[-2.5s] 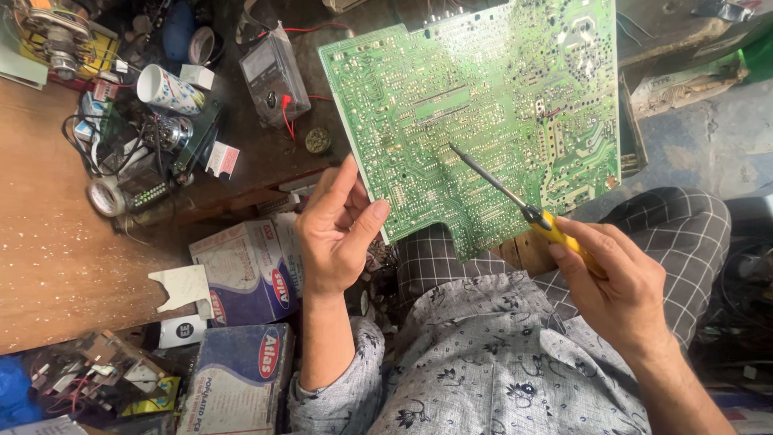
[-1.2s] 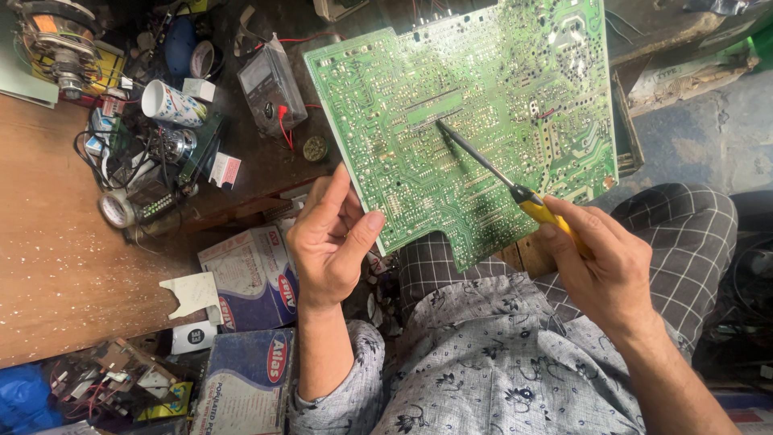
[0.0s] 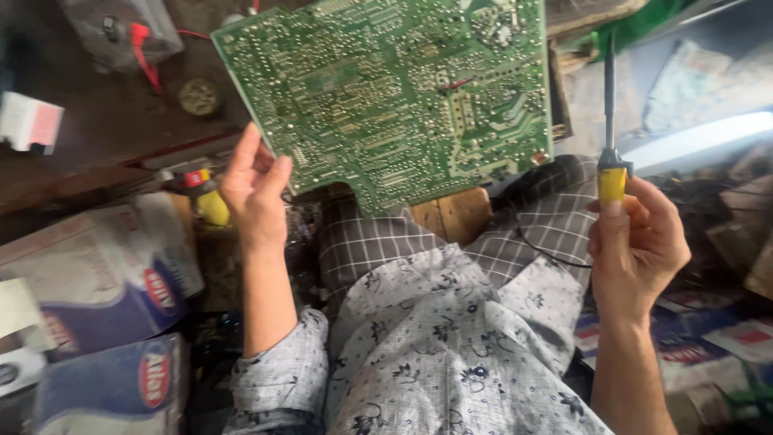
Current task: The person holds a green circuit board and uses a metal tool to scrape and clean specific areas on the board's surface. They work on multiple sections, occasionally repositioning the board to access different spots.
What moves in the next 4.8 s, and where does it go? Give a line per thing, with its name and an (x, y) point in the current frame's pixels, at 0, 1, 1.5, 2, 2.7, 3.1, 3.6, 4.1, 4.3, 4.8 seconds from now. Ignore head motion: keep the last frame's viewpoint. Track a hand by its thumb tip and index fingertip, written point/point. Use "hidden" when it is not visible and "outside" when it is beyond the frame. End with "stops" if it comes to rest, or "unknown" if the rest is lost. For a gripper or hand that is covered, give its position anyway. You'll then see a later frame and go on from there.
green circuit board: (393, 94) (401, 96) (420, 148) (396, 187) (414, 104) (416, 101) (408, 85) (424, 69) (420, 72) (437, 80)
yellow-handled soldering iron: (611, 163) (549, 190) hidden hidden hidden hidden hidden hidden hidden hidden
metal tweezers: hidden outside outside outside outside (577, 56) (583, 78) (621, 61) (584, 44) (544, 119)
left hand: (290, 152)/(259, 110) (265, 138)/(267, 119) (241, 182)/(270, 174) (225, 224)/(261, 208) (274, 132)/(296, 117) (302, 139)/(301, 121) (315, 161)/(276, 114) (324, 165)/(280, 100) (304, 158)/(265, 97) (318, 155)/(276, 99)
right hand: (613, 201)/(623, 186) (535, 176)/(541, 168) (431, 151)/(430, 150) (486, 148)/(482, 152) outside (578, 56)/(581, 59) (576, 91)/(566, 97) (619, 65)/(616, 64) (559, 100)/(565, 84) (478, 126)/(497, 112)

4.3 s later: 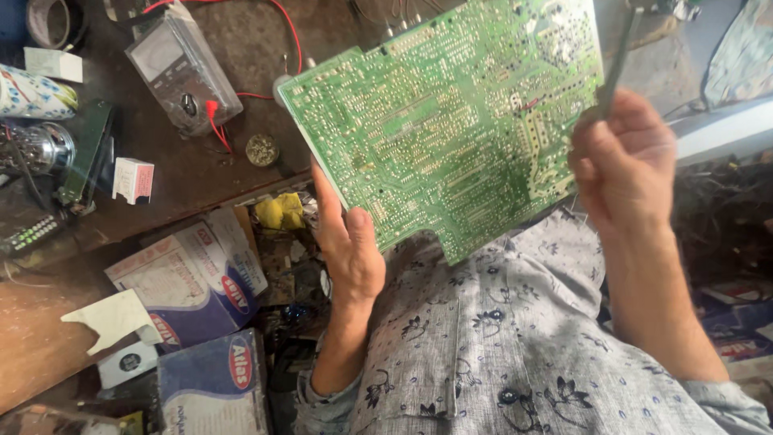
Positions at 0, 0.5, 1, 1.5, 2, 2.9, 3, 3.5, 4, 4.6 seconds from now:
green circuit board: (452, 121) (468, 124) (472, 126) (472, 128) (471, 122) (471, 127) stops
metal tweezers: (614, 75) (569, 166) (478, 197) (472, 202) (477, 209) (473, 205) (474, 211) (471, 211) (467, 206) (472, 203)
left hand: (356, 214)/(316, 150) (365, 201)/(326, 152) (369, 200)/(330, 151) (383, 200)/(330, 148) (418, 205)/(327, 145) (418, 212)/(328, 153) stops
right hand: (591, 122)/(597, 105) (508, 163)/(526, 151) (435, 165)/(450, 167) (433, 172)/(450, 176) (431, 175)/(454, 181) (432, 169)/(453, 178) (433, 176)/(453, 187) (430, 177)/(453, 185) (429, 171)/(450, 182) (433, 169)/(450, 178)

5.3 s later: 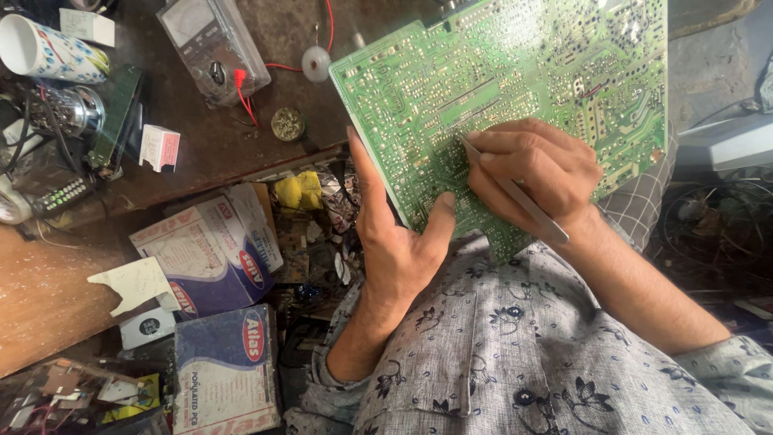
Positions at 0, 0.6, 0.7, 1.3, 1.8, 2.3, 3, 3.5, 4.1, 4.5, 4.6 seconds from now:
green circuit board: (507, 109) (498, 104) (497, 104) (496, 98) (508, 100) (495, 95) (519, 105) stops
metal tweezers: (513, 190) (568, 168) (578, 164) (639, 140) (649, 170) (575, 242) (543, 170) (544, 143) (500, 161) (467, 160) (467, 155)
left hand: (442, 199)/(355, 133) (426, 179)/(340, 111) (424, 178)/(340, 111) (432, 152)/(344, 108) (458, 173)/(357, 105) (416, 137)/(350, 89) (449, 131)/(369, 100) (431, 130)/(390, 96) (444, 118)/(426, 78) stops
right hand: (473, 151)/(494, 162) (623, 347)/(644, 350) (611, 344)/(632, 348) (572, 111)/(586, 103) (632, 130)/(596, 109) (517, 236)/(534, 203) (523, 150)/(532, 144) (515, 124)/(517, 123) (473, 131)/(478, 139) (451, 135)/(457, 146) (449, 132)/(458, 143)

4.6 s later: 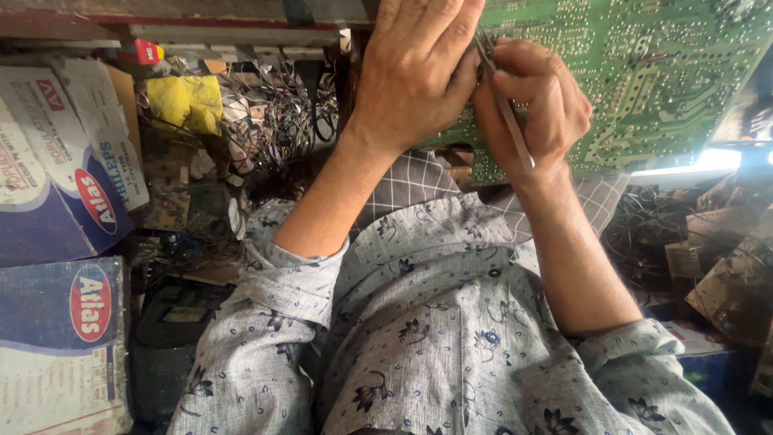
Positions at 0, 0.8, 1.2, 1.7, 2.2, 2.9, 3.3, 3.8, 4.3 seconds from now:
green circuit board: (580, 64) (577, 66) (576, 69) (574, 68) (577, 67) (579, 67) (578, 67) (578, 68) (595, 68)
metal tweezers: (505, 104) (504, 102) (503, 110) (505, 108) (509, 108) (512, 102) (511, 106) (512, 109) (548, 112)
left hand: (469, 54)/outside (472, 50)/outside (462, 50)/outside (466, 48)/outside (466, 51)/outside (473, 49)/outside (468, 46)/outside (472, 48)/outside (489, 47)/outside
right hand: (485, 68)/(506, 83) (487, 63)/(505, 84) (488, 64)/(502, 88) (493, 61)/(505, 87) (497, 59)/(505, 86) (497, 59)/(510, 81) (499, 61)/(508, 84) (503, 63)/(510, 86) (535, 58)/(546, 87)

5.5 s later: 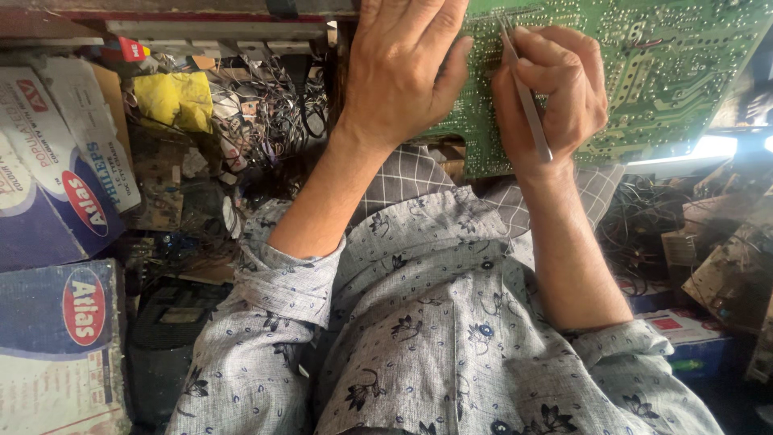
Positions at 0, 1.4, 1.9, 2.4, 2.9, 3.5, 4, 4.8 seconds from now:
metal tweezers: (525, 92) (531, 99) (532, 93) (549, 99) (546, 98) (548, 91) (550, 89) (549, 95)
right hand: (507, 45)/(524, 69) (520, 46)/(528, 72) (519, 38)/(529, 65) (539, 50)/(546, 68) (539, 49)/(543, 66) (537, 40)/(544, 61) (539, 42)/(548, 57) (542, 52)/(549, 64)

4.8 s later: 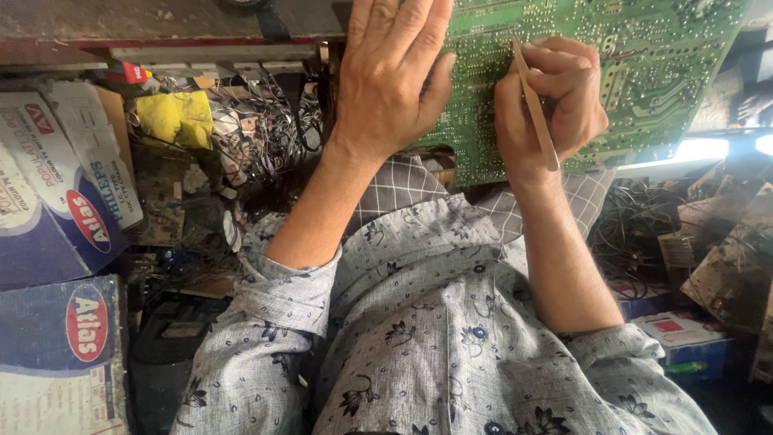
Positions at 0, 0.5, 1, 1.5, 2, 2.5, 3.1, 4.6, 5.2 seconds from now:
green circuit board: (560, 63) (557, 66) (552, 61) (542, 48) (542, 48) (542, 48) (542, 48) (532, 47) (541, 48)
metal tweezers: (534, 104) (532, 101) (563, 108) (616, 128) (609, 142) (612, 148) (612, 146) (580, 141) (572, 125)
left hand: (451, 50)/outside (449, 52)/outside (448, 44)/outside (556, 127)/(553, 75) (566, 143)/(565, 98) (566, 162)/(567, 134) (565, 155)/(561, 118) (401, 60)/(348, 5) (439, 118)/(359, 13)
right hand: (525, 64)/(532, 75) (522, 53)/(528, 69) (543, 45)/(558, 66) (591, 111)/(619, 106) (592, 127)/(608, 126) (593, 127)/(608, 129) (597, 125)/(609, 126) (542, 115)/(563, 116) (542, 76)/(560, 90)

